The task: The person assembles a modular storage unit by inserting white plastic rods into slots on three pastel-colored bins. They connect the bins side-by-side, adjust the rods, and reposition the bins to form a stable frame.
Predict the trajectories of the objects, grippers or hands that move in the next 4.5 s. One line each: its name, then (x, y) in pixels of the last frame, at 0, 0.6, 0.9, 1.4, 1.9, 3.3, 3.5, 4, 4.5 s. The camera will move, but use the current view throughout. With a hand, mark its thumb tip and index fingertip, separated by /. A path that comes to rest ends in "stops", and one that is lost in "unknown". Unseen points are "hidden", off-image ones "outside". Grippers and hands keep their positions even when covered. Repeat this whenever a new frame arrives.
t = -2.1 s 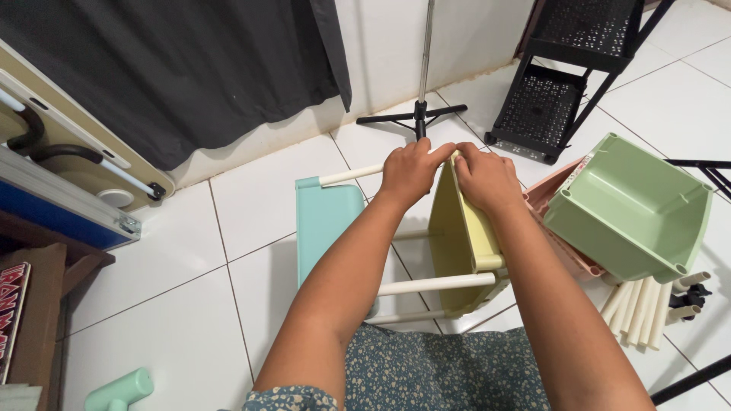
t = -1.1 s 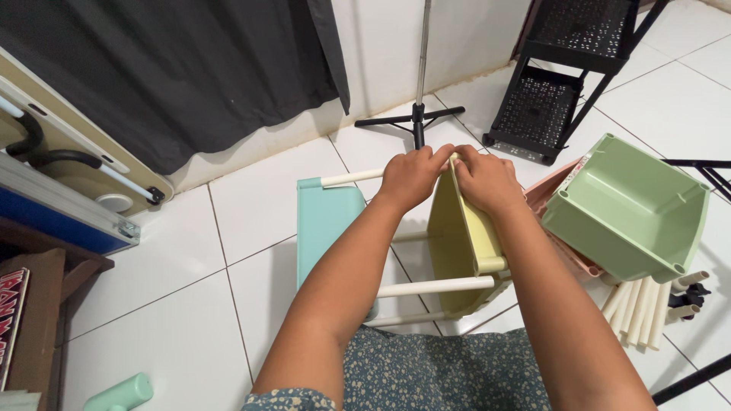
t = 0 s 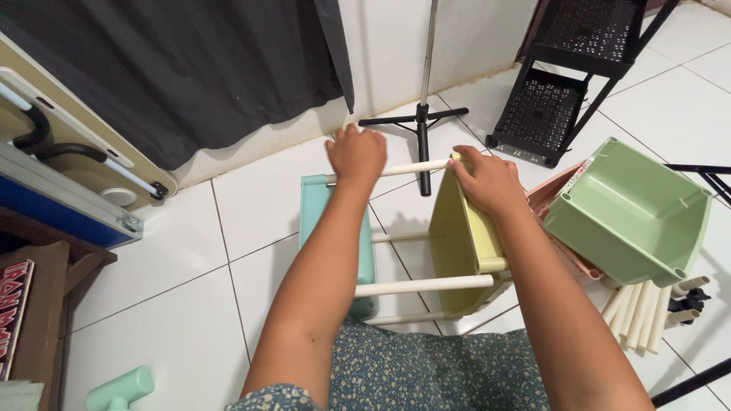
teal plastic bin with white rods attached: (333, 237) (337, 248) (338, 261) (333, 295) (345, 311) (347, 198) (354, 198) (355, 204) (373, 185)
yellow plastic bin: (465, 240) (468, 246) (475, 260) (482, 290) (483, 303) (489, 194) (484, 197) (484, 210) (501, 210)
left hand: (379, 133)/(370, 140) (366, 154)/(361, 171) (368, 162)/(362, 183) (366, 186)/(357, 203) (357, 215)/(341, 211) (322, 203)/(320, 221) (328, 207)/(328, 225) (330, 228)/(325, 219) (407, 219)/(418, 198)
right hand: (452, 163)/(458, 149) (455, 172)/(460, 159) (461, 188)/(468, 171) (470, 226)/(481, 199) (497, 269)/(508, 244) (475, 283)/(497, 264) (468, 283)/(489, 264) (456, 279)/(479, 276) (452, 279)/(462, 288)

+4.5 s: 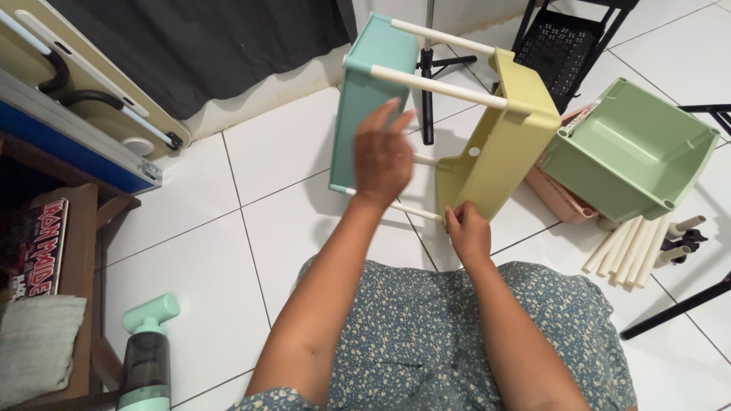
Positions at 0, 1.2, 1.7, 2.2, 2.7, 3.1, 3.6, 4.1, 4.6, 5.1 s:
teal plastic bin with white rods attached: (368, 103) (345, 163) (346, 161) (344, 159) (343, 161) (342, 161) (341, 154) (349, 163) (355, 167) (355, 170)
yellow plastic bin: (498, 143) (491, 156) (491, 153) (494, 153) (494, 155) (494, 155) (491, 158) (488, 164) (493, 183) (487, 195)
left hand: (401, 139)/(410, 114) (468, 193)/(458, 183) (469, 192)/(462, 184) (472, 195)/(463, 183) (476, 195)/(458, 187) (478, 200)/(454, 193) (389, 153)/(383, 149) (325, 145)/(317, 150) (324, 146)/(323, 156) (329, 151)/(316, 151)
right hand: (448, 210)/(456, 219) (468, 200)/(468, 175) (461, 200)/(471, 174) (467, 202)/(475, 178) (467, 202)/(476, 178) (471, 203)/(477, 177) (471, 203)/(481, 180) (469, 206)/(485, 180) (469, 223)/(484, 202) (474, 122)/(481, 98)

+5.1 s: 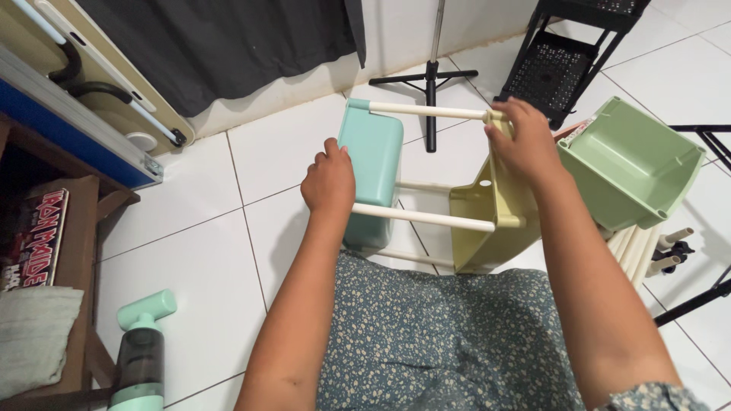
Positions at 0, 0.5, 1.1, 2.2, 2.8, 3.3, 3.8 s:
teal plastic bin with white rods attached: (370, 169) (354, 166) (388, 138) (364, 159) stops
left hand: (346, 150)/(333, 149) (407, 126)/(411, 104) (497, 123)/(493, 110) (478, 119)/(482, 111) (479, 118)/(480, 110) (486, 115)/(478, 109) (487, 116)/(483, 106)
right hand: (488, 128)/(495, 106) (491, 115)/(492, 106) (516, 117)/(514, 108) (491, 113)/(494, 105) (493, 112)/(493, 102) stops

